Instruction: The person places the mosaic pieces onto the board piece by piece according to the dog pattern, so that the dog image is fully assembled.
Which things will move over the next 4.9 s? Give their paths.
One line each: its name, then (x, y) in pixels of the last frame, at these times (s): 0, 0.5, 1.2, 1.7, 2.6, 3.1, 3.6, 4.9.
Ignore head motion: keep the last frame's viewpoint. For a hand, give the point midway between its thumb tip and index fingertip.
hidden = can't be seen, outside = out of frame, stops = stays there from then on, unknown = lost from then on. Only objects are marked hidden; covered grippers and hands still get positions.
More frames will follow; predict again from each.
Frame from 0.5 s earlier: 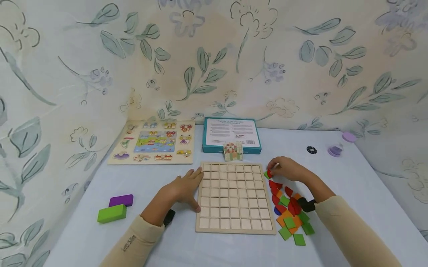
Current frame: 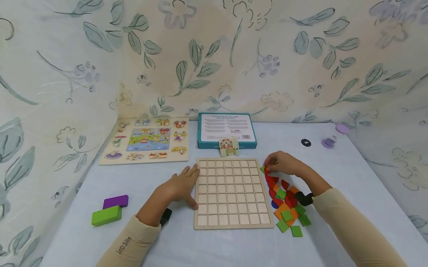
red quarter-circle tile: (267, 171) (263, 159) (212, 164) stops
orange square tile: (294, 190) (294, 190) (294, 190) (294, 190) (294, 189) (224, 159) (221, 163) (221, 163)
right hand: (267, 169) (259, 162) (213, 163) (263, 165) (296, 189) (228, 160) (234, 156) (253, 163)

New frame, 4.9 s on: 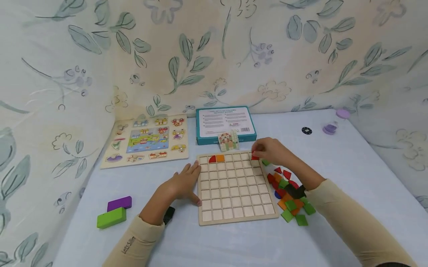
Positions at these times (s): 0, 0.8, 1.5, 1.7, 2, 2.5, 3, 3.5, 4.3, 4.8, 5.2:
red quarter-circle tile: (255, 156) (229, 158) stops
red quarter-circle tile: (271, 178) (271, 178) (271, 178) (271, 177) (271, 172) (206, 168) stops
green square tile: (266, 162) (266, 162) (266, 162) (266, 162) (266, 162) (266, 162) (266, 162) (266, 162) (266, 162) (266, 162) (240, 160)
right hand: (253, 156) (229, 159) (272, 164) (272, 175) (267, 172) (208, 165) (206, 168) (215, 168) (281, 176) (275, 167) (241, 160)

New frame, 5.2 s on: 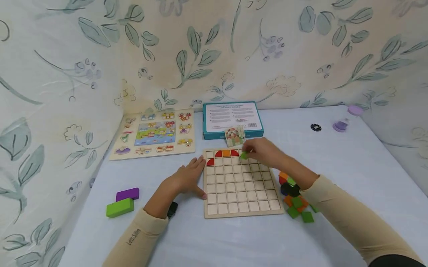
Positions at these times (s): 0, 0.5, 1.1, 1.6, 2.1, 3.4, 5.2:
green square tile: (245, 156) (211, 170) stops
red quarter-circle tile: (295, 171) (295, 171) (295, 171) (295, 171) (293, 162) (209, 175) (211, 178)
right hand: (246, 156) (210, 168) (213, 177) (288, 165) (288, 165) (211, 177) (283, 157)

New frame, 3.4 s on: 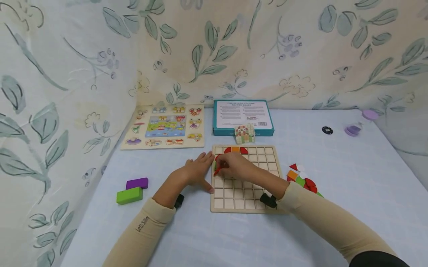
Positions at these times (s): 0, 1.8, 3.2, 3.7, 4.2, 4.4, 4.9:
white eye tile: hidden (297, 156) (228, 157) stops
right hand: (219, 173) (293, 158) (227, 156) (227, 158) (253, 149) (284, 155) (305, 176)

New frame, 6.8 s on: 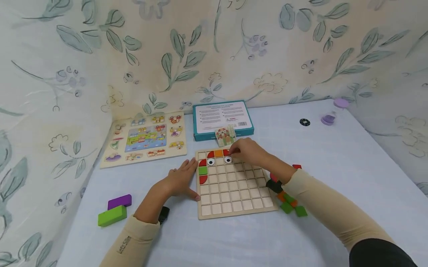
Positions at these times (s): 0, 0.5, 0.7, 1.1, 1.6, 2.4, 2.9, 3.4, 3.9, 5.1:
red triangle tile: (276, 163) (276, 163) (276, 163) (271, 159) (221, 161) stops
red quarter-circle tile: (297, 167) (297, 167) (297, 167) (297, 167) (297, 167) (300, 166) (302, 166) (284, 159) (232, 167) (231, 167)
right hand: (233, 155) (282, 163) (284, 165) (268, 160) (221, 160) (256, 151) (301, 170) (283, 161) (230, 166) (275, 179)

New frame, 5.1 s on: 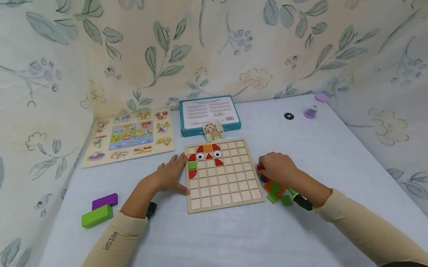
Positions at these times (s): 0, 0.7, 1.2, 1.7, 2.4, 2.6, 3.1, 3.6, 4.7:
red quarter-circle tile: (261, 168) (224, 169) (220, 170) (220, 170) (220, 170) (220, 170) (220, 170) (220, 170) hidden
red quarter-circle tile: hidden hidden hidden (276, 165) (215, 163) (202, 163) stops
red mosaic tile: (281, 173) (281, 173) (281, 173) (281, 173) (281, 173) (281, 173) (281, 173) (281, 173) (210, 172)
right hand: (262, 172) (227, 171) (223, 169) (271, 171) (218, 164) (202, 163) (205, 161) (280, 169) (210, 174)

